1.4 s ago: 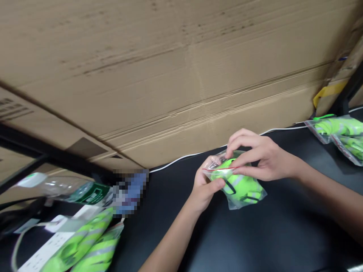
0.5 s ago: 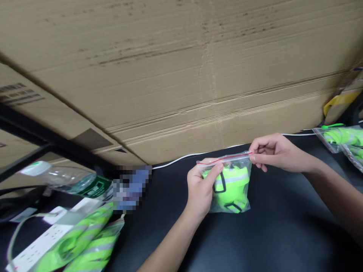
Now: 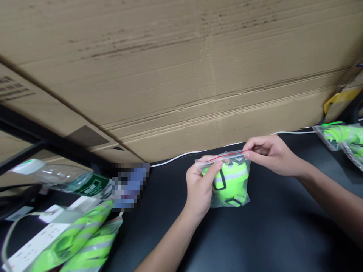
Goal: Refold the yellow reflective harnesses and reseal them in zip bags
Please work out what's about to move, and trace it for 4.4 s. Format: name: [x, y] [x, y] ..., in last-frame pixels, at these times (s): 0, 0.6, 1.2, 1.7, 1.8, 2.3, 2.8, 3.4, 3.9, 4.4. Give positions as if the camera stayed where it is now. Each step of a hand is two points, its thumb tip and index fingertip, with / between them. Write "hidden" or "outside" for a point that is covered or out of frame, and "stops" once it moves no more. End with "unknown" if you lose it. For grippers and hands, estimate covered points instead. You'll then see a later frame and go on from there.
zip bag packed with a yellow harness: [228, 180] [233, 184] [240, 189] [246, 189] [244, 188] [249, 192] [253, 198] [237, 219] [4, 259] [68, 237]
left hand: [223, 160]/[224, 160] [228, 164]/[230, 163] [235, 168]/[238, 170] [235, 171]/[235, 176] [235, 171]/[233, 180] [235, 170]/[237, 170] [240, 175]/[245, 176] [234, 244]/[202, 201] [32, 242]/outside [75, 235]/[34, 234]
right hand: [244, 155]/[246, 159] [242, 162]/[246, 166] [239, 171]/[244, 176] [244, 172]/[252, 175] [244, 172]/[252, 176] [244, 177]/[253, 180] [244, 181]/[258, 179] [237, 172]/[250, 193] [260, 184]/[265, 192] [259, 194]/[267, 200]

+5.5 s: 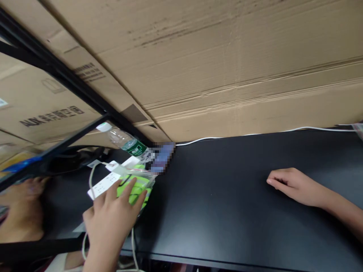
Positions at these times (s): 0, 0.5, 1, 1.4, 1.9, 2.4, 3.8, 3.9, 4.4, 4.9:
zip bag packed with a yellow harness: [133, 189] [130, 181] stops
clear zip bag with red seal: hidden hidden outside outside [241, 149] [230, 149] [238, 169] [240, 169] [247, 169] [254, 177]
yellow reflective harness: hidden hidden outside outside [242, 147] [231, 146] [236, 165] [238, 166] [245, 167] [253, 175]
left hand: [141, 190]/[133, 178] [140, 189]/[112, 172] [220, 188]/[225, 183] [243, 180]/[244, 177] [234, 165]/[234, 170] [230, 163]/[232, 172] [238, 187]/[235, 170] [237, 186]/[232, 154] [238, 180]/[243, 161] [241, 187]/[247, 163]
right hand: [269, 182]/[277, 190] [272, 181]/[269, 182] outside outside [241, 160]/[246, 150] [240, 168]/[237, 162] [265, 177]/[256, 178] [269, 174]/[262, 173] [259, 163]/[257, 170] [257, 173]/[259, 177]

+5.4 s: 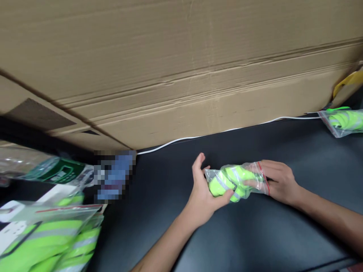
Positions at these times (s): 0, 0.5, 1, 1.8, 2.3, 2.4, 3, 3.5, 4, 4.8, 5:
clear zip bag with red seal: [236, 181] [240, 188] [243, 187] [198, 152] [167, 156] stops
yellow reflective harness: [231, 182] [239, 188] [244, 188] [259, 167] [257, 177] [256, 172] [249, 165] [252, 173] [245, 169] [250, 172] [249, 175]
left hand: [231, 190]/[205, 154] [238, 203]/[230, 193] [247, 203]/[236, 183] [198, 161]/[194, 163] [151, 160]/[136, 157] [150, 158]/[135, 153] [238, 182]/[233, 156] [243, 178]/[235, 162] [218, 154]/[211, 146] [240, 186]/[239, 177] [230, 191]/[238, 185]
right hand: [248, 181]/[246, 174] [242, 204]/[237, 176] [246, 199]/[252, 187] [265, 174]/[261, 165] [263, 184]/[263, 175] [261, 180]/[261, 172] [254, 166]/[257, 165] [260, 168]/[255, 151] [258, 172]/[252, 157] [258, 180]/[256, 166] [267, 183]/[257, 178]

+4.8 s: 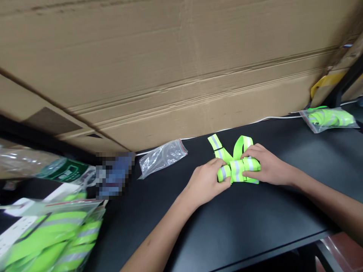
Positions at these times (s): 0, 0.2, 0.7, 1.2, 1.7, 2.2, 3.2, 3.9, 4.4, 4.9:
yellow reflective harness: [237, 165] [235, 168] [236, 188] [239, 190] [236, 202] [234, 193] [239, 195] [236, 201] [233, 202] [242, 203]
left hand: [227, 178]/[227, 171] [219, 184]/[225, 177] [228, 208]/[224, 192] [232, 216]/[228, 196] [239, 248]/[237, 233] [228, 220]/[231, 203] [230, 231]/[237, 211] [187, 260]/[184, 225] [194, 246]/[197, 233] [194, 256]/[193, 241]
right hand: [243, 173]/[242, 161] [250, 174]/[242, 170] [260, 195]/[252, 180] [245, 165]/[249, 158] [267, 224]/[255, 222] [252, 216]/[250, 206] [260, 225]/[253, 201] [248, 224]/[251, 212] [265, 204]/[260, 181] unknown

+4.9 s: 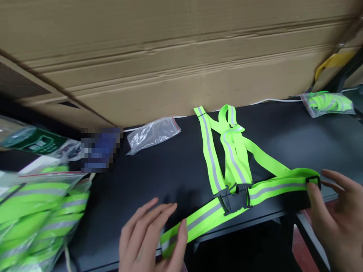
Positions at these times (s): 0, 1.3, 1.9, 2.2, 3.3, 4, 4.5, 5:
yellow reflective harness: [234, 178] [234, 169] stops
left hand: [184, 223]/[183, 210] [257, 213]/[251, 177] [255, 214]/[245, 180] [254, 213]/[246, 186] [248, 215]/[253, 190] stops

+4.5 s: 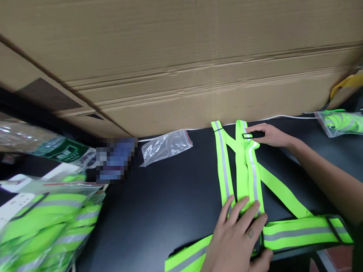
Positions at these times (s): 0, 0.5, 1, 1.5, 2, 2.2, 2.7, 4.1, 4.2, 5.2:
yellow reflective harness: [250, 189] [247, 188] [237, 186] [237, 193] [235, 191] stops
left hand: [265, 248]/[268, 218] [262, 246]/[267, 217] [240, 237]/[250, 214] [253, 138]/[245, 136] [243, 134]/[243, 137] [245, 131]/[246, 133] [248, 131]/[246, 136] [251, 131]/[241, 129] [249, 131]/[241, 127] [250, 131]/[244, 130]
right hand: [250, 140]/[244, 133] [249, 137]/[247, 133] [246, 135]/[247, 133] [246, 136]/[245, 133] [246, 132]/[246, 128] [247, 131]/[246, 129] [251, 125]/[248, 128] [248, 123]/[253, 120] [248, 123]/[253, 119] [243, 116]/[241, 118]

